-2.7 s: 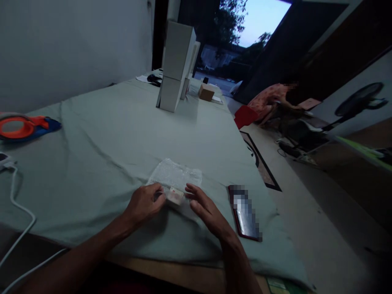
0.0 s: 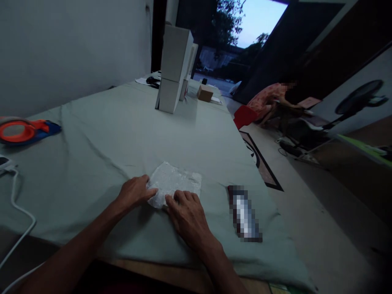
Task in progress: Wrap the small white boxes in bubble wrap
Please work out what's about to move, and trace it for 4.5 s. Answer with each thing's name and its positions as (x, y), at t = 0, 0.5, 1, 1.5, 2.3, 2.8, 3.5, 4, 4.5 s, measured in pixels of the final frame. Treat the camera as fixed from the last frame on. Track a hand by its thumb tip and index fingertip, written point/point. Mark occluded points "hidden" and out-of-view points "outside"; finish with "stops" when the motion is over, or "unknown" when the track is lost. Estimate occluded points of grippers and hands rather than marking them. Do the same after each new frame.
small white box with red logo: (162, 199) (167, 202) (173, 205) (178, 208) (178, 210) (177, 208) stops
bubble wrap sheet: (174, 185) (180, 185) (182, 191) (184, 191) (176, 188) (176, 184) (176, 188) stops
left hand: (154, 188)/(149, 187) (169, 194)/(169, 197) (169, 205)/(175, 207) (171, 207)/(174, 208) (172, 206)/(175, 204) (171, 203)/(172, 200) (170, 203)/(173, 203) (171, 203)/(175, 202) (170, 204)/(177, 198)
right hand: (170, 207)/(166, 200) (175, 212)/(169, 204) (195, 209)/(198, 197) (187, 204)/(196, 188) (183, 196)/(190, 184) (177, 215)/(178, 183) (181, 204)/(178, 198) (189, 195)/(189, 191) (180, 186)/(182, 183)

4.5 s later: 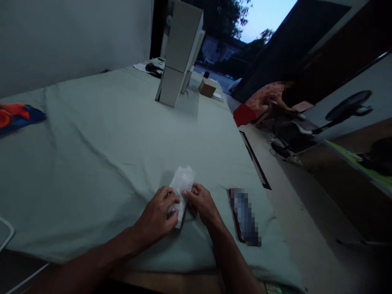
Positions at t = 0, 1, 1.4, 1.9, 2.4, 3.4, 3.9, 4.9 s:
small white box with red logo: (178, 212) (179, 224) (178, 206) (180, 206) (179, 205) (180, 205) (179, 211) (180, 206)
bubble wrap sheet: (181, 193) (179, 221) (180, 203) (182, 202) (182, 199) (181, 201) (180, 206) (180, 202)
left hand: (174, 210)/(181, 204) (172, 210)/(177, 204) (174, 209)/(180, 196) (176, 215)/(179, 185) (178, 215)/(178, 183) (181, 210)/(178, 183) (180, 210)/(179, 183) (180, 203)/(178, 181)
right hand: (184, 190)/(185, 185) (186, 228)/(178, 209) (184, 209)/(180, 205) (197, 205)/(194, 199) (183, 207)/(182, 198) (181, 216)/(191, 186) (190, 197)/(189, 187) (181, 207)/(183, 190)

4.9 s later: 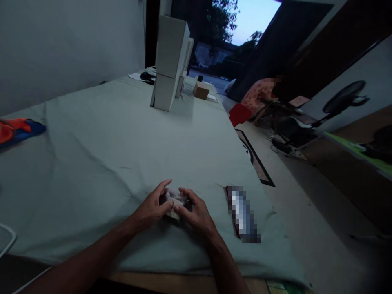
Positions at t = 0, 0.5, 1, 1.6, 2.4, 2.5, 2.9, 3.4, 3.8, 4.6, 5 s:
left hand: (174, 201)/(172, 181) (174, 203)/(177, 198) (174, 201)/(176, 198) (169, 203)/(173, 197) (169, 205)/(174, 200) (169, 204)/(174, 200) (163, 199)/(168, 196) (170, 213)/(173, 192) (165, 210)/(173, 193) (170, 198)/(176, 185) (164, 184)/(175, 182)
right hand: (176, 206)/(177, 189) (178, 198)/(177, 191) (180, 191)/(177, 195) (177, 210)/(172, 199) (191, 206)/(186, 201) (193, 204)/(188, 200) (190, 202)/(188, 193) (183, 192)/(182, 187) (185, 184)/(184, 186) (193, 177)/(194, 175) (187, 183)/(185, 187)

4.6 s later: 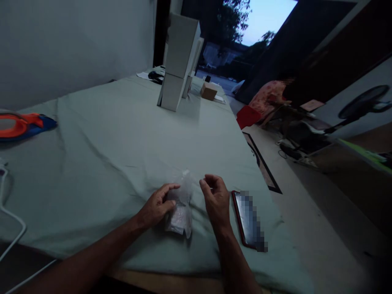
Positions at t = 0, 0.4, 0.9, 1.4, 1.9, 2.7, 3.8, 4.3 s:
small white box with red logo: (178, 219) (178, 219) (178, 219) (178, 219) (178, 219) (178, 219) (179, 206) (215, 199)
bubble wrap sheet: (180, 206) (182, 210) (184, 203) (182, 203) (182, 196) (181, 193) (172, 192) (175, 198)
left hand: (175, 199)/(181, 186) (169, 185)/(180, 183) (175, 191)/(177, 179) (169, 187)/(167, 185) (162, 189)/(162, 175) (166, 208)/(182, 184) (163, 232)/(178, 194) (166, 235)/(177, 197)
right hand: (199, 179)/(200, 177) (193, 185)/(190, 189) (192, 187)/(191, 183) (195, 186)/(187, 185) (200, 188)/(198, 186) (192, 197)/(186, 189) (182, 218)/(182, 195) (213, 204)/(218, 193)

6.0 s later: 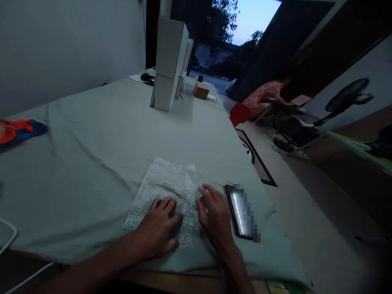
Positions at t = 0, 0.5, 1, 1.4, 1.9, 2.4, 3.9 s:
small white box with red logo: (200, 196) (189, 196) (178, 196) (170, 200) stops
left hand: (177, 244)/(183, 215) (178, 245)/(185, 215) (159, 228)/(166, 201) (157, 229)/(164, 195) (156, 230)/(163, 195) (156, 230)/(163, 195) (138, 240)/(156, 222)
right hand: (199, 200)/(198, 188) (189, 203)/(191, 188) (177, 199)/(179, 189) (172, 209)/(174, 188) stops

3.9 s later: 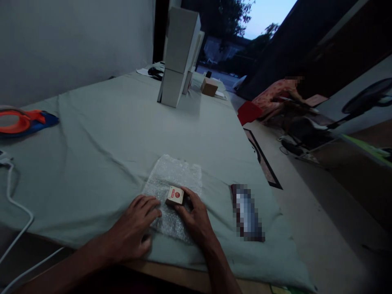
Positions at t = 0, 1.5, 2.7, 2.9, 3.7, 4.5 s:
bubble wrap sheet: (172, 193) (175, 190) (177, 180) (176, 180) (178, 184) (174, 181)
left hand: (145, 233)/(163, 217) (162, 214)/(168, 215) (171, 197)/(171, 199) (172, 195)/(171, 198) (173, 196)/(173, 198) (171, 196)/(173, 190)
right hand: (178, 206)/(180, 188) (180, 205)/(181, 186) (182, 201)/(182, 191) (184, 199)/(183, 196) (183, 198)/(183, 200) (177, 208)/(173, 206)

